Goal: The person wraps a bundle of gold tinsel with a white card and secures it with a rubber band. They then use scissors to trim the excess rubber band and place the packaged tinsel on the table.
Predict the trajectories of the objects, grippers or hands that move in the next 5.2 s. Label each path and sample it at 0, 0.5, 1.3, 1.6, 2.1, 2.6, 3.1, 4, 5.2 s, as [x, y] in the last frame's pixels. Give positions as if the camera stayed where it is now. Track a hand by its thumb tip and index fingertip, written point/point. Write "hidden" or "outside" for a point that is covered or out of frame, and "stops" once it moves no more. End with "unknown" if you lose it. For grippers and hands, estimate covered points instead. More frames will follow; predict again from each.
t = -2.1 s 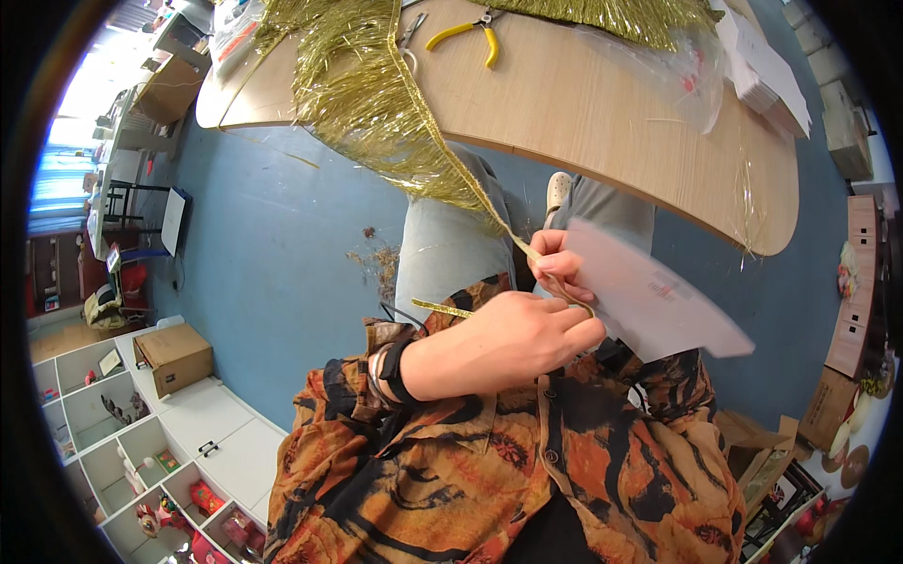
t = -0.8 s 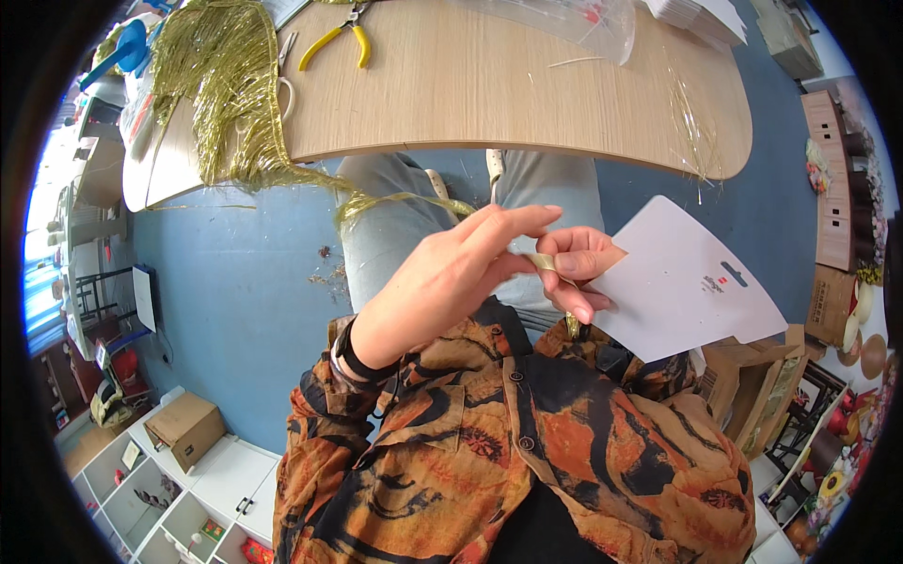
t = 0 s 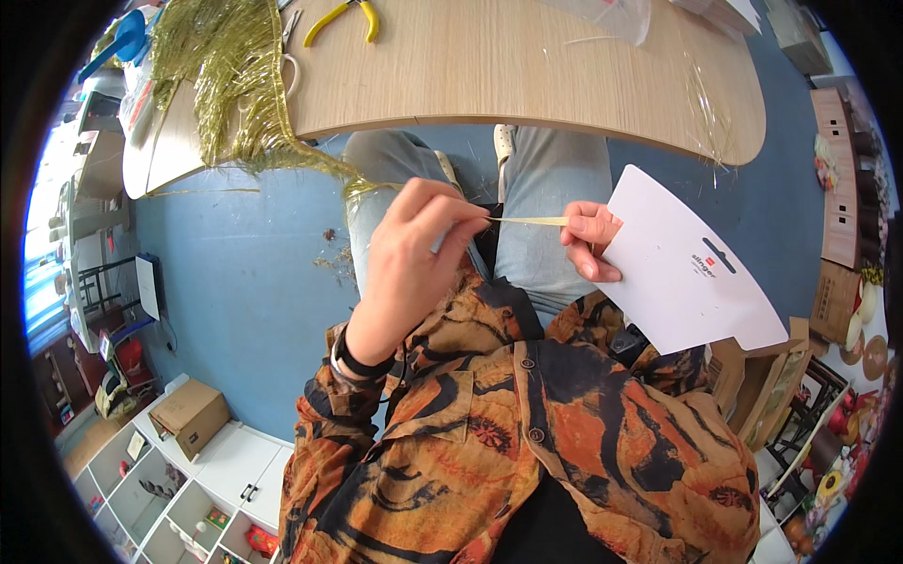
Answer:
white packaging card: [683, 268] [662, 280] [571, 206] [559, 198] [542, 180] [523, 172] [544, 202] [555, 210] [666, 251]
gold tinsel garland: [237, 92] [243, 89] [248, 74] [243, 78] [238, 79] [237, 88] [235, 92] [238, 93] [263, 134]
left hand: [472, 224]/[474, 211] [529, 253]/[537, 235] [527, 272]/[514, 264] [514, 237]/[498, 231] [495, 222]/[496, 216] [520, 243]/[506, 219] [485, 241]/[483, 227] [445, 216]/[443, 223] [563, 211]/[562, 203]
right hand: [565, 214]/[565, 243] [547, 225]/[546, 254] [644, 162]/[622, 176] [634, 156]/[615, 173] [532, 250]/[559, 215] [533, 238]/[536, 197] [604, 206]/[583, 186] [620, 185]/[589, 173] [595, 221]/[583, 247]

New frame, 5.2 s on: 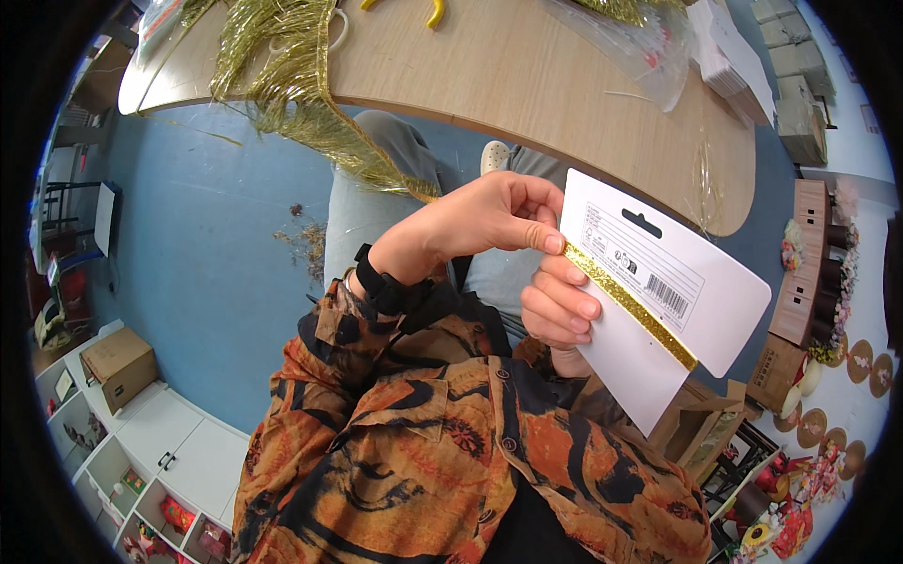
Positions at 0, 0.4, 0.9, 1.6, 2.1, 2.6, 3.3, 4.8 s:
white packaging card: [652, 299] [653, 296] [590, 171] [592, 219] [593, 225] [582, 228] [576, 237] [595, 243]
gold tinsel garland: [293, 82] [291, 76] [293, 52] [303, 23] [303, 35] [302, 43] [301, 48] [309, 47]
left hand: [567, 244]/[564, 236] [562, 246]/[567, 239] [521, 186]/[522, 173] [519, 231]/[519, 212] [493, 215]/[473, 207] [491, 223]/[485, 210] [500, 233]/[501, 224] [498, 235]/[470, 218]
right hand: [594, 260]/[582, 281] [595, 263]/[589, 285] [519, 357]/[501, 342] [646, 241]/[644, 220] [663, 232]/[651, 210] [654, 224]/[639, 206] [646, 220]/[631, 202] [671, 248]/[643, 233]

